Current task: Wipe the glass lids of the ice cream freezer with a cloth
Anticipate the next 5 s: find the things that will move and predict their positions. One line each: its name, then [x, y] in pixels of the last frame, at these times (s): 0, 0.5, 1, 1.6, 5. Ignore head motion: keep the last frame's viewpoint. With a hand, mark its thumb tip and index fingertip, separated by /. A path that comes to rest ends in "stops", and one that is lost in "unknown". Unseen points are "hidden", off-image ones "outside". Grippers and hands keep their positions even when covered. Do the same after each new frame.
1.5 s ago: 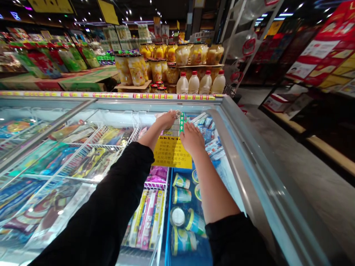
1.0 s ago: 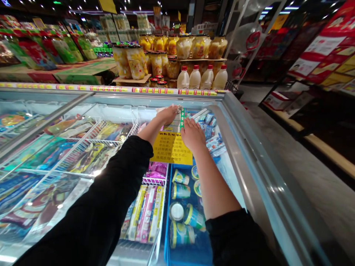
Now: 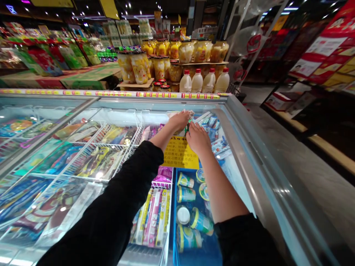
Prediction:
white cloth: [186, 115] [181, 114] [178, 111] [180, 115] [178, 107]
left hand: [187, 119]/[190, 114] [183, 117]/[185, 111] [179, 115]/[183, 110] [181, 119]/[185, 114] [179, 108]/[180, 106]
right hand: [188, 132]/[189, 124] [188, 132]/[189, 123] [188, 132]/[189, 124] [188, 122]/[188, 116] [187, 121]/[189, 114]

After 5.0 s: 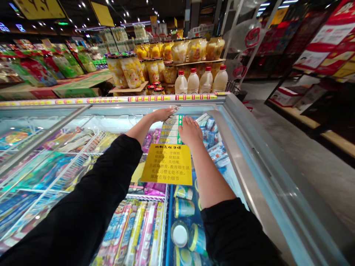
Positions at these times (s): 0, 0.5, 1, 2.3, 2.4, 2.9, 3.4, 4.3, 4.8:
white cloth: [172, 110] [183, 113] [191, 117] [190, 113] [187, 109] [187, 119] [191, 120] [187, 115] [187, 119]
left hand: [173, 111]/[175, 109] [184, 116]/[188, 113] [191, 118]/[196, 114] [188, 117]/[192, 112] [189, 113]/[191, 109] [186, 124]/[191, 119] [192, 128]/[197, 121] [189, 120]/[192, 114] [188, 124]/[190, 118]
right hand: [181, 126]/[183, 118] [183, 125]/[185, 117] [195, 121]/[196, 110] [194, 123]/[192, 119] [195, 123]/[192, 119] [199, 120]/[199, 113] [200, 120]/[200, 113] [212, 121]/[205, 112] [205, 120]/[198, 112]

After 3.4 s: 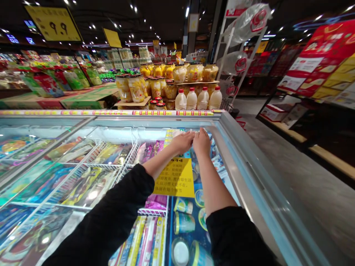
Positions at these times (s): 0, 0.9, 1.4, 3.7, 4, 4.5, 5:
white cloth: [191, 134] [187, 129] [187, 133] [187, 143] [192, 154] [191, 156] [186, 157]
left hand: [192, 141]/[196, 135] [189, 134]/[192, 128] [188, 138]/[190, 132] [187, 150]/[191, 142] [193, 160]/[196, 151] [192, 164]/[195, 153] [189, 164]/[190, 153]
right hand: [199, 134]/[199, 128] [211, 136]/[203, 127] [204, 135]/[197, 127] [205, 135]/[197, 129] [210, 143]/[202, 136] [219, 175]/[207, 160] [223, 187]/[209, 169]

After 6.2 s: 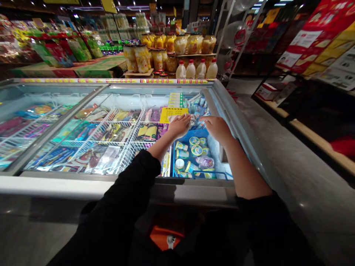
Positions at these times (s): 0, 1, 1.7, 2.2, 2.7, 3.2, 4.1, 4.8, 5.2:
white cloth: [186, 119] [183, 129] [180, 128] [181, 144] [180, 141] [184, 148] [174, 131] [176, 134] [180, 157]
left hand: [190, 123]/[193, 117] [183, 136]/[188, 129] [180, 132]/[185, 125] [181, 152]/[192, 143] [179, 147]/[188, 140] [183, 155]/[193, 147] [175, 138]/[181, 129] [175, 142]/[181, 134] [175, 165]/[187, 155]
right hand: [206, 122]/[197, 120] [203, 122]/[195, 118] [202, 122]/[195, 118] [202, 122]/[196, 119] [200, 123]/[195, 119] [200, 123]/[195, 120] [188, 131]/[182, 121] [190, 134]/[181, 127] [190, 134]/[181, 127]

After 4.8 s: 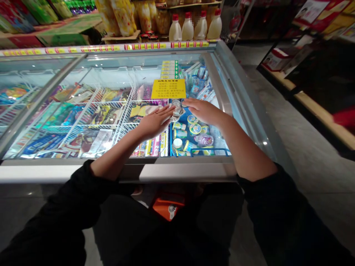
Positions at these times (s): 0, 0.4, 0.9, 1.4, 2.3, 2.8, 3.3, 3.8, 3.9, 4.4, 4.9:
white cloth: [171, 110] [175, 135] [180, 131] [177, 125] [177, 145] [176, 150] [170, 145] [178, 144] [177, 147] [180, 154] [177, 153]
left hand: [170, 120]/[177, 110] [171, 144]/[183, 133] [177, 141]/[188, 130] [179, 135]/[190, 121] [165, 150]/[184, 147] [170, 157]/[182, 148] [164, 154]/[179, 142] [172, 153]/[180, 135] [170, 155]/[176, 135] [154, 150]/[164, 134] [158, 150]/[165, 136]
right hand: [187, 109]/[176, 102] [187, 110]/[176, 103] [187, 110]/[177, 102] [188, 109]/[178, 102] [189, 114]/[179, 106] [189, 138]/[181, 130] [180, 149]/[172, 136] [171, 145]/[172, 123] [183, 147]/[176, 130] [181, 160]/[174, 145] [178, 163]/[169, 152]

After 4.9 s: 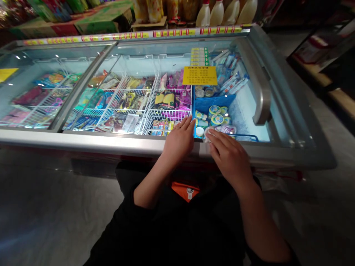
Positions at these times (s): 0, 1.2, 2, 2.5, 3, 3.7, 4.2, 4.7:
white cloth: [210, 134] [238, 137] [227, 132] [229, 131] [229, 125] [232, 120] [227, 113] [226, 113]
left hand: [190, 132]/[196, 120] [191, 133]/[196, 121] [191, 132]/[196, 120] [213, 130]/[220, 119] [212, 132]/[216, 119] [209, 131]/[212, 118] [210, 132]/[214, 120] [212, 107]/[215, 104]
right hand: [212, 144]/[202, 133] [237, 148]/[227, 139] [228, 138]/[218, 135] [229, 137]/[218, 133] [230, 134]/[220, 125] [234, 127]/[221, 120] [231, 125]/[219, 110] [225, 125]/[216, 112]

